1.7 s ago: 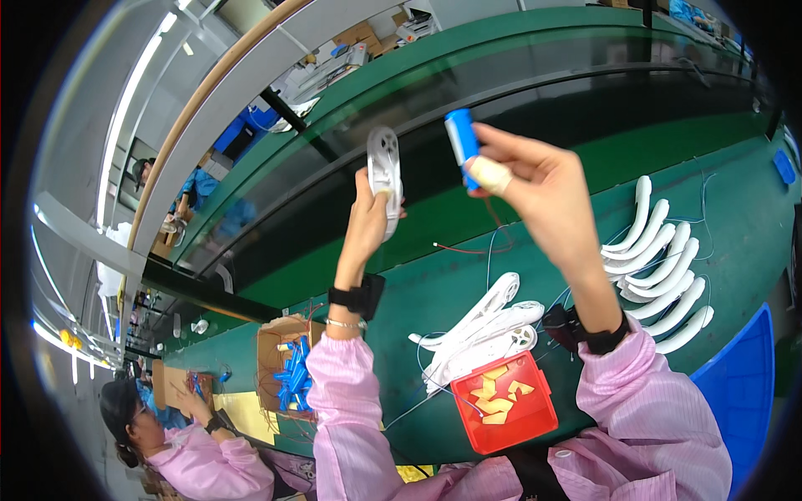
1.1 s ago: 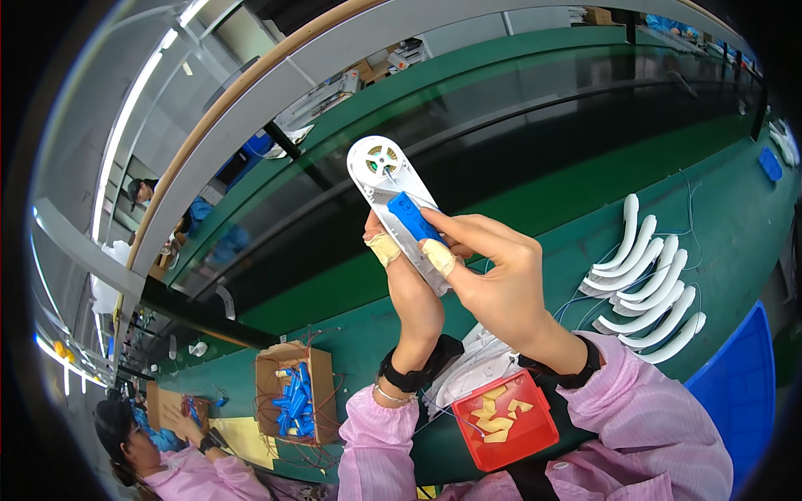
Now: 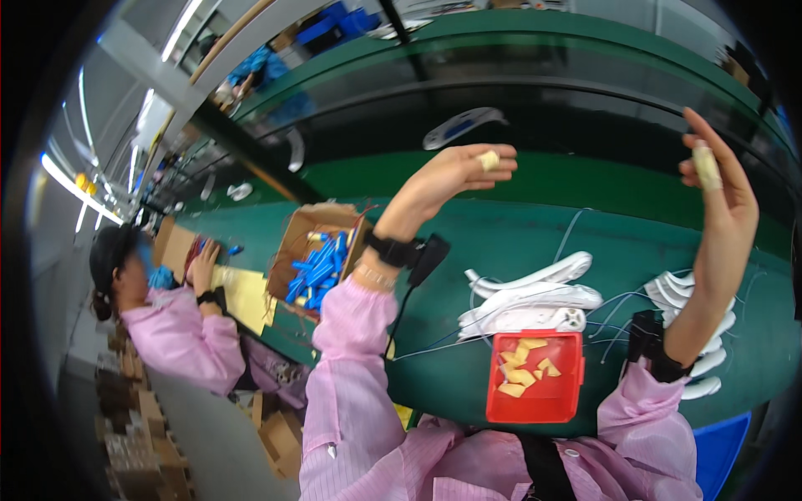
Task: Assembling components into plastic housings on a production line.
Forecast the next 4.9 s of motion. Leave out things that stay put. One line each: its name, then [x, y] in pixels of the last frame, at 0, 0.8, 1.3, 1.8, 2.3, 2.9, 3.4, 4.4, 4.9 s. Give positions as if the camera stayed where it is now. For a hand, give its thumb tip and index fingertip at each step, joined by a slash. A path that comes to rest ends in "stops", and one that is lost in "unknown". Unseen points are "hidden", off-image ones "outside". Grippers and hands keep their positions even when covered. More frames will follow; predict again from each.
white plastic housing: [296, 150] [296, 150] [296, 150] [296, 150] [296, 150] [296, 150] [296, 150] [296, 150] [398, 127]
blue battery with wires: hidden [324, 209] [549, 151] [543, 151] [541, 149] [538, 154] [535, 159] [693, 122] [706, 133]
yellow adhesive backing paper: hidden hidden [538, 154] hidden hidden hidden hidden [545, 340] hidden
left hand: [495, 154]/[510, 155] [322, 200]/[316, 199] [523, 137]/[540, 123] [524, 155]/[534, 144] [516, 142]/[519, 121] [511, 158]/[478, 137] [507, 161]/[474, 148] [512, 322]/[536, 321] [426, 154]/[401, 134]
right hand: [701, 150]/[691, 119] [636, 156]/[619, 122] [565, 178]/[545, 145] [557, 179]/[546, 147] [550, 176]/[546, 144] [543, 180]/[546, 140] [538, 191]/[544, 145] [695, 143]/[694, 114] [704, 153]/[707, 125]

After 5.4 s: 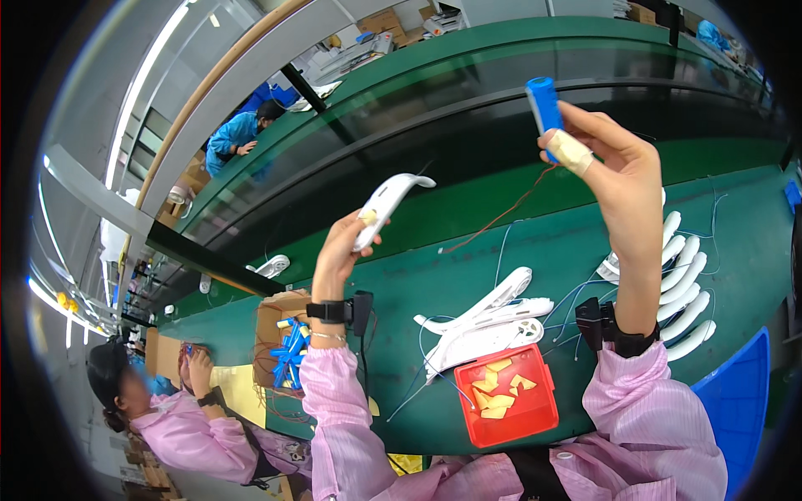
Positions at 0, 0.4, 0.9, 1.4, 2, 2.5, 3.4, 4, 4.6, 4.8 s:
white plastic housing: [386, 204] [411, 258] [371, 270] [314, 287] [337, 271] [364, 286] [486, 250] [437, 160] [493, 137] [493, 137]
blue battery with wires: [546, 118] [446, 238] [436, 256] [427, 262] [426, 264] [444, 275] [498, 257] hidden hidden hidden
left hand: [370, 211]/[379, 208] [396, 215]/[415, 229] [389, 219]/[409, 235] [387, 220]/[407, 240] [379, 222]/[399, 237] [401, 230]/[414, 247] [467, 196]/[469, 220] [448, 171]/[435, 159] [309, 325]/[291, 323] [265, 294]/[258, 282]
right hand: [558, 137]/[554, 104] [474, 246]/[455, 222] [463, 255]/[447, 235] [457, 262]/[438, 242] [462, 262]/[435, 248] [473, 266]/[458, 228] [499, 269]/[500, 245] [550, 163]/[540, 121] [546, 172]/[522, 143] [514, 181]/[493, 153]

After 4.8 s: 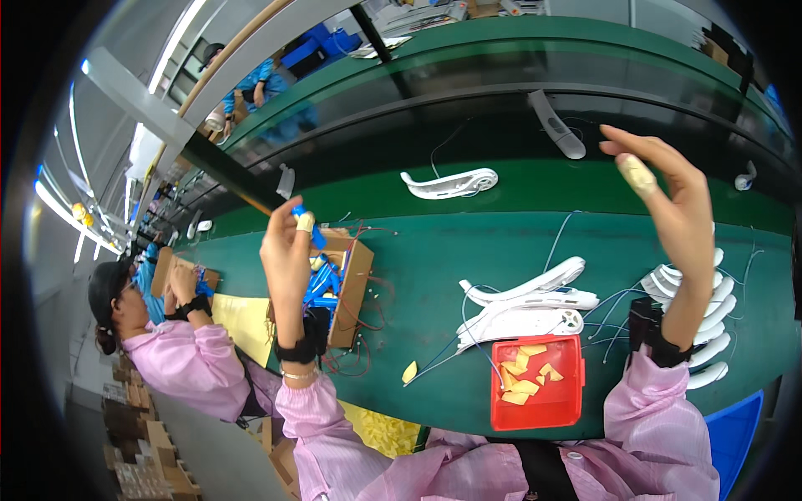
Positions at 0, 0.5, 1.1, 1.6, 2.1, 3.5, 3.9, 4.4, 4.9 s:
white plastic housing: [451, 184] [451, 184] [451, 184] [451, 184] [451, 184] [556, 122] [554, 134] [534, 128] [540, 123]
blue battery with wires: [308, 227] [568, 168] [549, 159] [546, 164] [657, 125] [554, 146] [527, 138] hidden hidden
yellow adhesive backing paper: hidden [557, 165] [537, 154] [531, 158] [544, 299] hidden hidden hidden hidden
left hand: [308, 218]/[301, 204] [548, 158]/[547, 130] [524, 151]/[526, 126] [517, 162]/[502, 141] [534, 289]/[550, 276] [521, 144]/[547, 119] [532, 131]/[548, 133] [547, 125]/[550, 138] [318, 262]/[319, 249]
right hand: [627, 165]/[611, 132] [581, 185]/[565, 129] [559, 179]/[551, 131] [560, 171]/[552, 140] [673, 138]/[658, 109] [564, 173]/[566, 134] [604, 179]/[581, 142] [700, 153]/[691, 119] [676, 151]/[662, 116]

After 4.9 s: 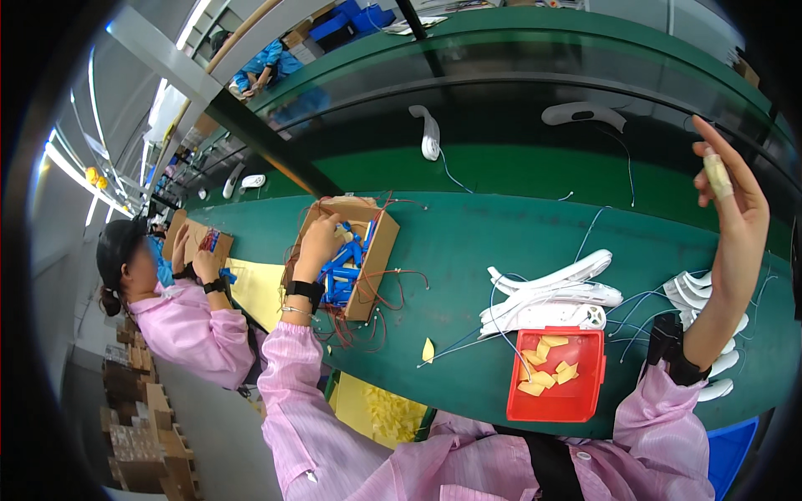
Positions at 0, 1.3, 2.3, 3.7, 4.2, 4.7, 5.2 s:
white plastic housing: [429, 132] [429, 132] [429, 132] [550, 144] [560, 183] [571, 184] [587, 202]
blue battery with wires: hidden [591, 162] [581, 175] [646, 156] [564, 201] [579, 196] [573, 210]
left hand: [339, 233]/[341, 221] [574, 160]/[578, 136] [550, 159]/[550, 140] [529, 107]/[520, 126] [551, 136]/[539, 158] [558, 139]/[549, 156] [557, 151]/[546, 166]
right hand: [711, 161]/[701, 125] [594, 189]/[590, 149] [587, 191]/[581, 152] [654, 182]/[653, 143] [587, 223]/[572, 190] [602, 217]/[590, 189] [603, 199]/[607, 140]

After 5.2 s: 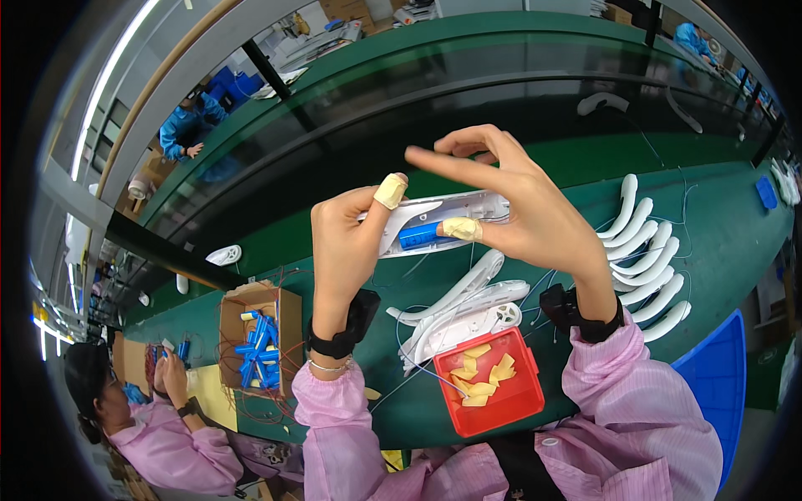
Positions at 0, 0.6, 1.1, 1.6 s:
white plastic housing: [436, 222] [414, 187] [337, 162] [351, 161]
blue battery with wires: [426, 234] [407, 193] hidden hidden
left hand: [395, 184]/[396, 199] [370, 154]/[368, 170] [339, 170]/[347, 165] [389, 209]/[390, 205]
right hand: [448, 213]/[428, 157] [430, 207]/[430, 120] [545, 107]/[531, 89] [549, 111]/[532, 93]

